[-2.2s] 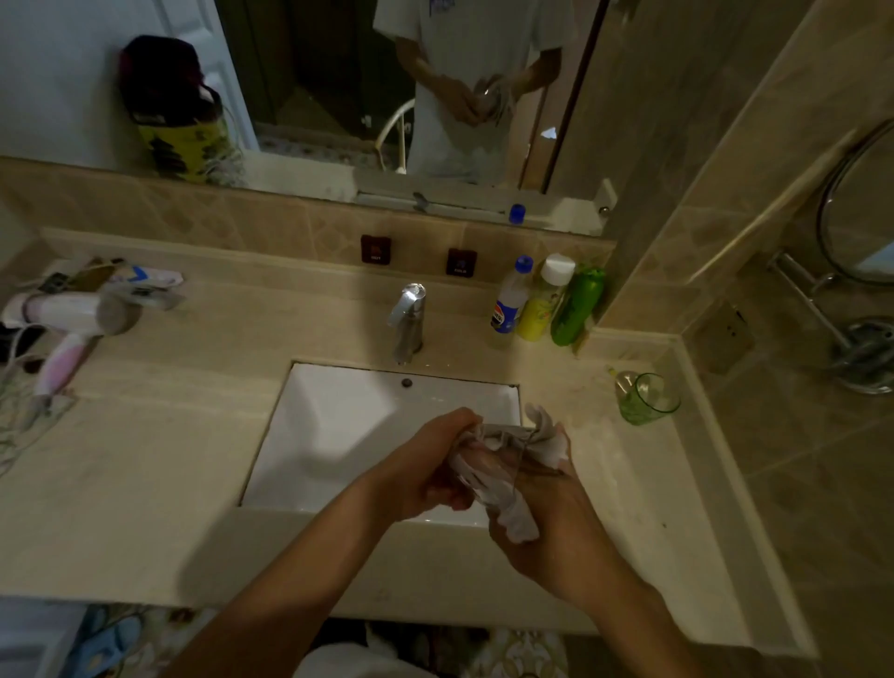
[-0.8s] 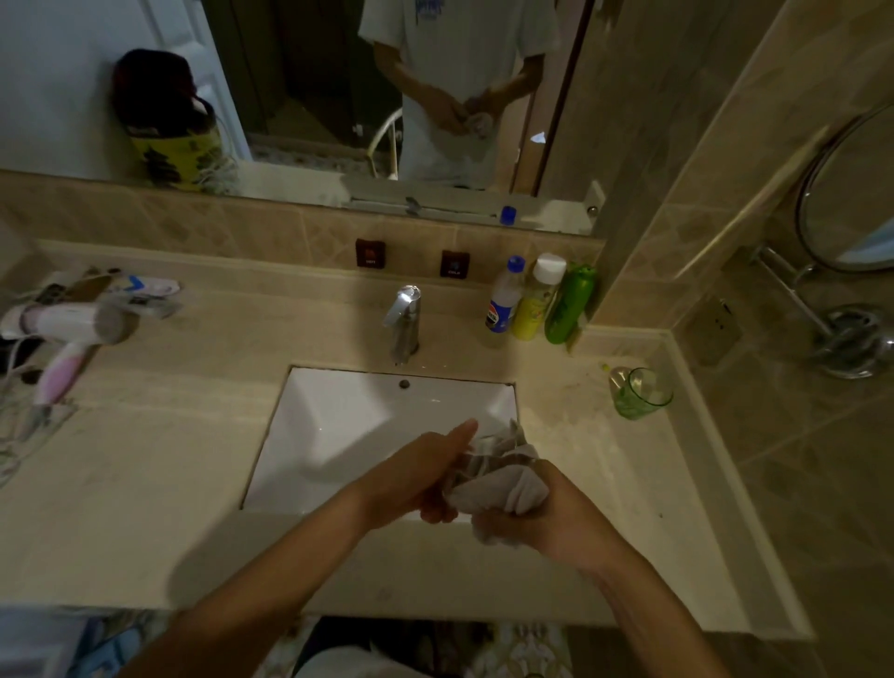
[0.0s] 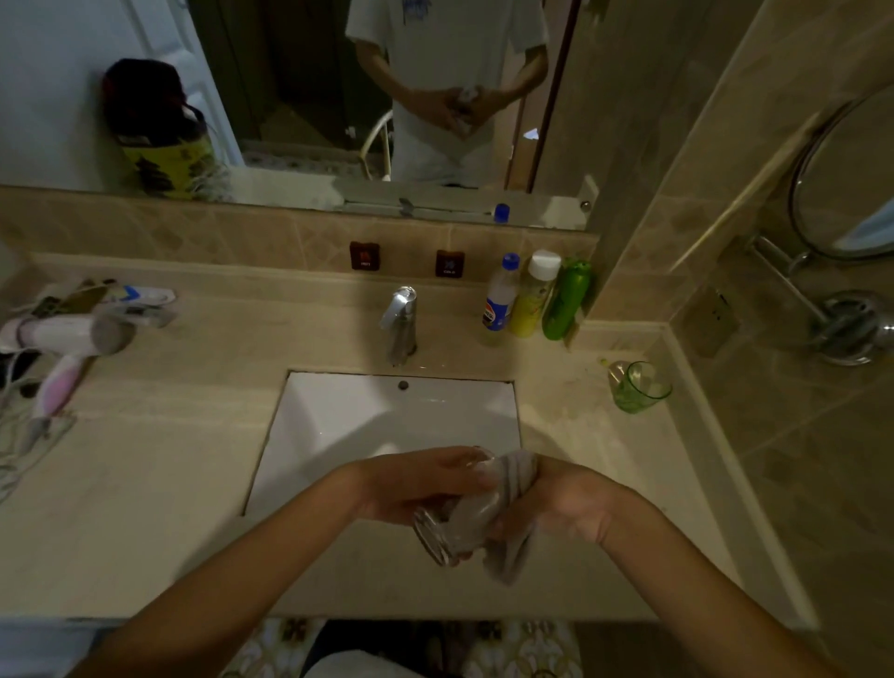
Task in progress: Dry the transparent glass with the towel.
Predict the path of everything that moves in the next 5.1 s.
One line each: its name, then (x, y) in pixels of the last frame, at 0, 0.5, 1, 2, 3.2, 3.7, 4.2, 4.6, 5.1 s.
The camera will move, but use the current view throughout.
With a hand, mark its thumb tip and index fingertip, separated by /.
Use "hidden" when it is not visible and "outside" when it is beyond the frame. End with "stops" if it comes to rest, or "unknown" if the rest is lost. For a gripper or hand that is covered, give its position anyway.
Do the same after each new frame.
clear drinking glass: (458, 514) (462, 445) (485, 446) (466, 444) (473, 428) (472, 432) (448, 414) (442, 445) (446, 455)
small grey towel: (500, 510) (548, 439) (525, 408) (504, 460) (506, 492) (510, 494) (504, 490) (585, 449) (578, 460)
left hand: (501, 487)/(502, 481) (472, 401)/(463, 392) (507, 410)/(490, 398) (484, 411)/(499, 421) (502, 431)/(459, 388) (499, 448)/(459, 399) (471, 427)/(438, 386) (448, 428)/(450, 428) (436, 439)/(450, 439)
right hand: (494, 541)/(470, 519) (519, 438)/(504, 413) (509, 402)/(485, 406) (473, 471)/(505, 403) (562, 442)/(502, 428) (564, 450)/(506, 440) (550, 445)/(501, 442) (584, 433)/(575, 431) (539, 464)/(546, 432)

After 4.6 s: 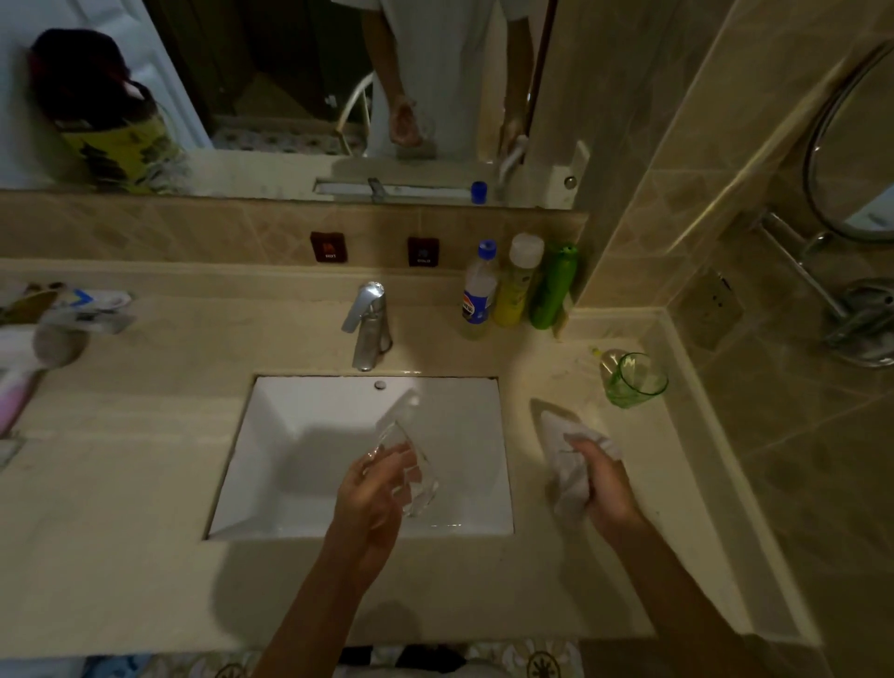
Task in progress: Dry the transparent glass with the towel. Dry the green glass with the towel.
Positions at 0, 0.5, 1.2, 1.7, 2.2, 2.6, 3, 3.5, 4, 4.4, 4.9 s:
clear drinking glass: (402, 472) (410, 480) (420, 498) (401, 487) (432, 483) (497, 499) (531, 436) (564, 372) stops
left hand: (408, 455)/(415, 449) (400, 461)/(417, 459) (416, 471)/(433, 469) (320, 452)/(382, 461) (336, 469)/(356, 484) (373, 526)/(370, 543) (374, 532)/(365, 553) stops
right hand: (568, 443)/(558, 441) (523, 472)/(531, 435) (495, 482)/(486, 454) (381, 491)/(406, 454) (401, 506)/(430, 468) (468, 512)/(504, 482) (504, 443)/(540, 419) (537, 385)/(579, 360) (539, 392)/(579, 366) (582, 422)/(589, 407) (607, 393)/(648, 369)

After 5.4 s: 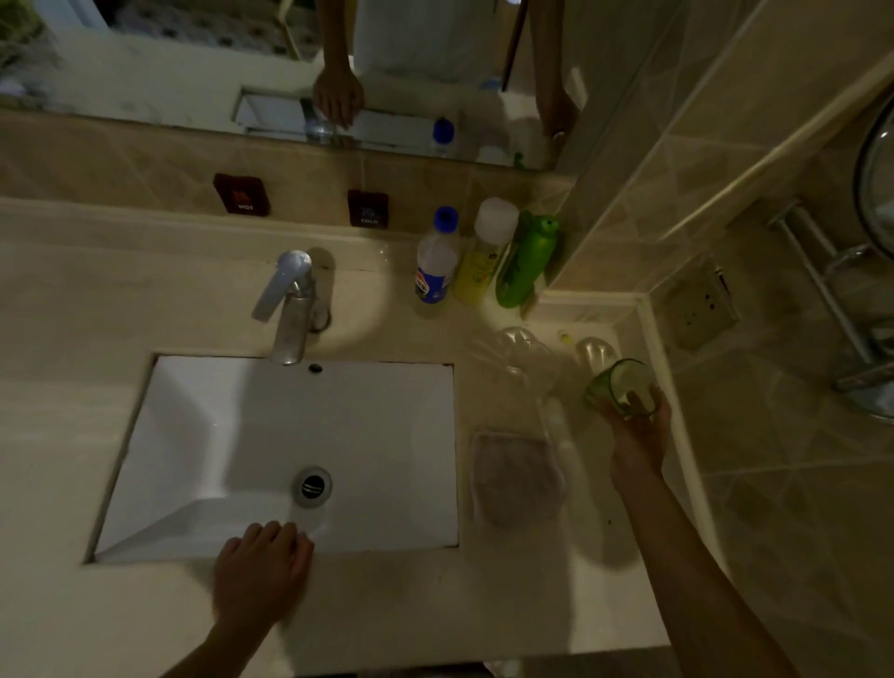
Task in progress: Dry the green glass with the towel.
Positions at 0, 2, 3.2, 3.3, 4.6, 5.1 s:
green drinking glass: (623, 390) (228, 524) (270, 501) (253, 511) (266, 511) (254, 524)
small grey towel: (517, 478) (518, 472) (236, 521) (234, 526) (294, 509) (294, 504)
left hand: (301, 545)/(289, 568) (192, 521)/(249, 497) (254, 504)/(295, 500) (244, 525)/(283, 508) (246, 507)/(222, 449) (204, 513)/(257, 506)
right hand: (592, 406)/(646, 383) (489, 465)/(501, 452) (185, 559)/(231, 479) (189, 548)/(243, 462) (258, 502)/(268, 471) (262, 460)/(251, 452)

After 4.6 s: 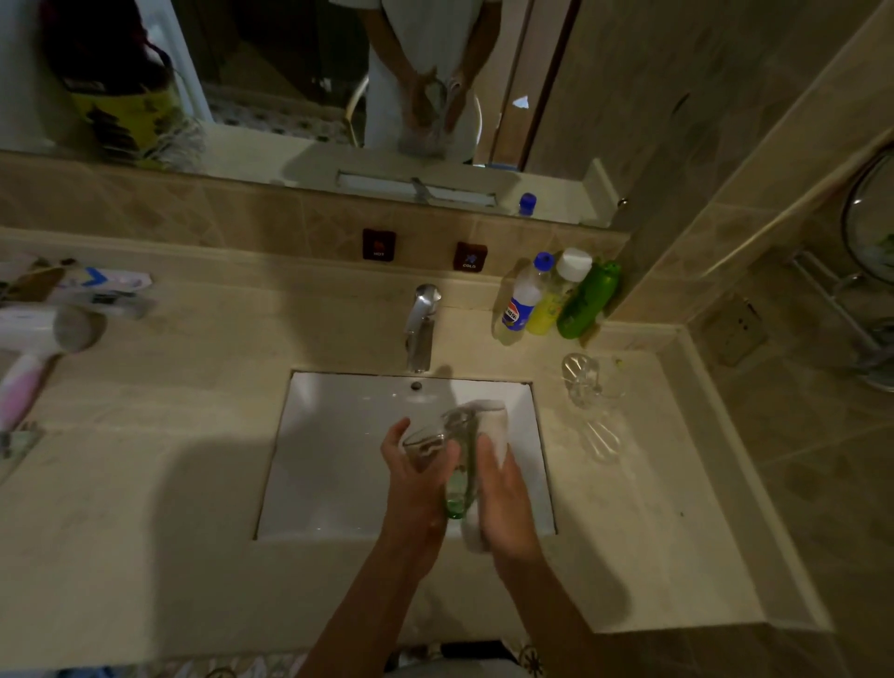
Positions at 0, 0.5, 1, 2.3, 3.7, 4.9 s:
green drinking glass: (447, 468) (452, 471) (436, 471) (438, 461) (454, 503) (462, 488)
small grey towel: (487, 454) (495, 446) (465, 465) (459, 471) (499, 485) (477, 516)
left hand: (459, 449)/(416, 419) (440, 448)/(468, 447) (439, 438)/(445, 440) (457, 442)/(468, 446) (466, 438)/(501, 472) (433, 428)/(452, 462)
right hand: (479, 438)/(460, 430) (486, 406)/(458, 411) (454, 479)/(485, 423) (442, 492)/(466, 437) (497, 410)/(486, 435) (430, 545)/(432, 498)

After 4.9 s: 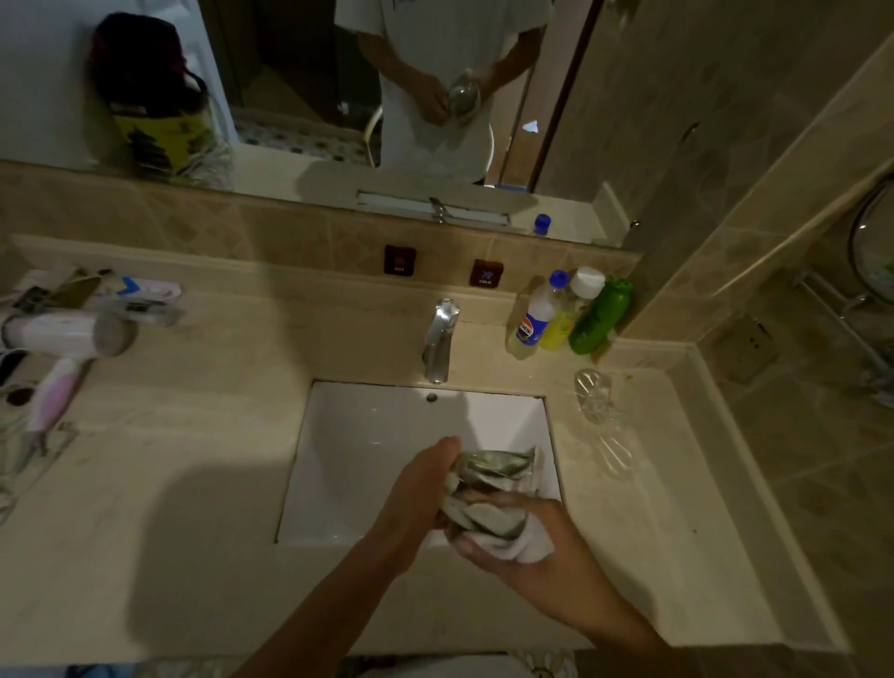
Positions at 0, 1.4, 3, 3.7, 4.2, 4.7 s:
green drinking glass: (486, 492) (502, 519) (480, 560) (473, 485) (506, 479) (496, 468)
small grey towel: (503, 517) (522, 549) (513, 558) (590, 472) (572, 466) (553, 459)
left hand: (459, 434)/(475, 468) (475, 498)/(479, 499) (498, 522)/(488, 504) (477, 438)/(482, 426) (498, 421)/(529, 436) (495, 416)/(527, 420)
right hand: (458, 545)/(460, 499) (489, 582)/(477, 532) (488, 604)/(474, 577) (568, 486)/(570, 441) unknown

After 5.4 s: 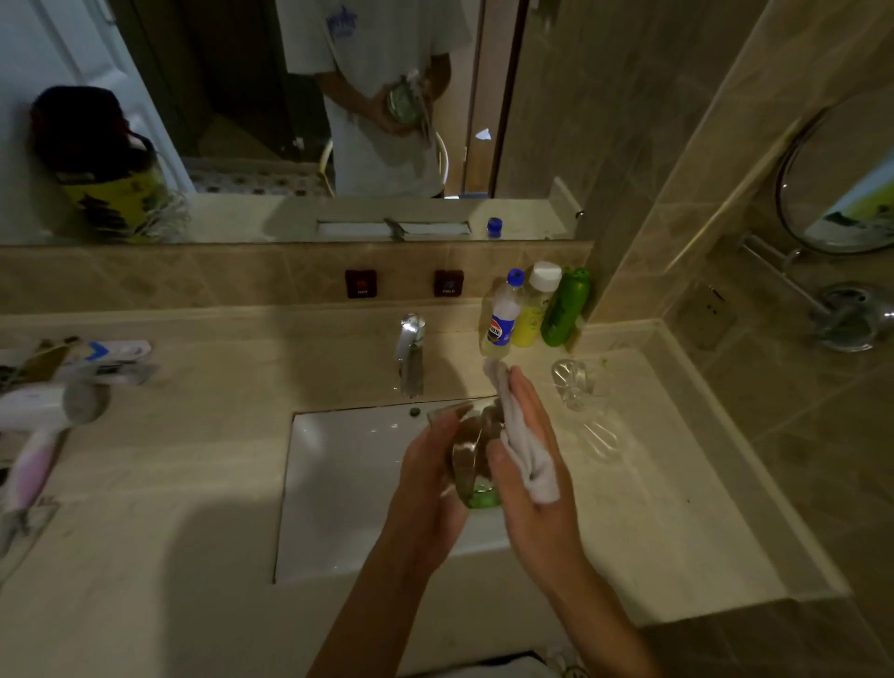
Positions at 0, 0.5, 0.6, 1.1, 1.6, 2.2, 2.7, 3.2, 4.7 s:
green drinking glass: (472, 459) (455, 442) (469, 441) (453, 425) (454, 427) (472, 441) (478, 458) (484, 481) (623, 432)
small grey towel: (525, 440) (485, 478) (519, 443) (494, 478) (513, 521) (535, 513) (556, 515) (617, 431) (620, 477)
left hand: (459, 416)/(491, 423) (458, 408)/(487, 419) (471, 419)/(493, 415) (466, 411)/(483, 401) (475, 430)/(439, 387) (489, 448)/(456, 408) (478, 439)/(463, 439) (466, 460)/(477, 447) (532, 457)/(551, 467)
right hand: (482, 438)/(506, 373) (444, 499)/(476, 418) (476, 442)/(504, 370) (452, 488)/(486, 418) (555, 451)/(490, 451) (573, 453)/(509, 453) (581, 471)/(545, 469) (612, 445)/(607, 437) (615, 456)/(615, 419)

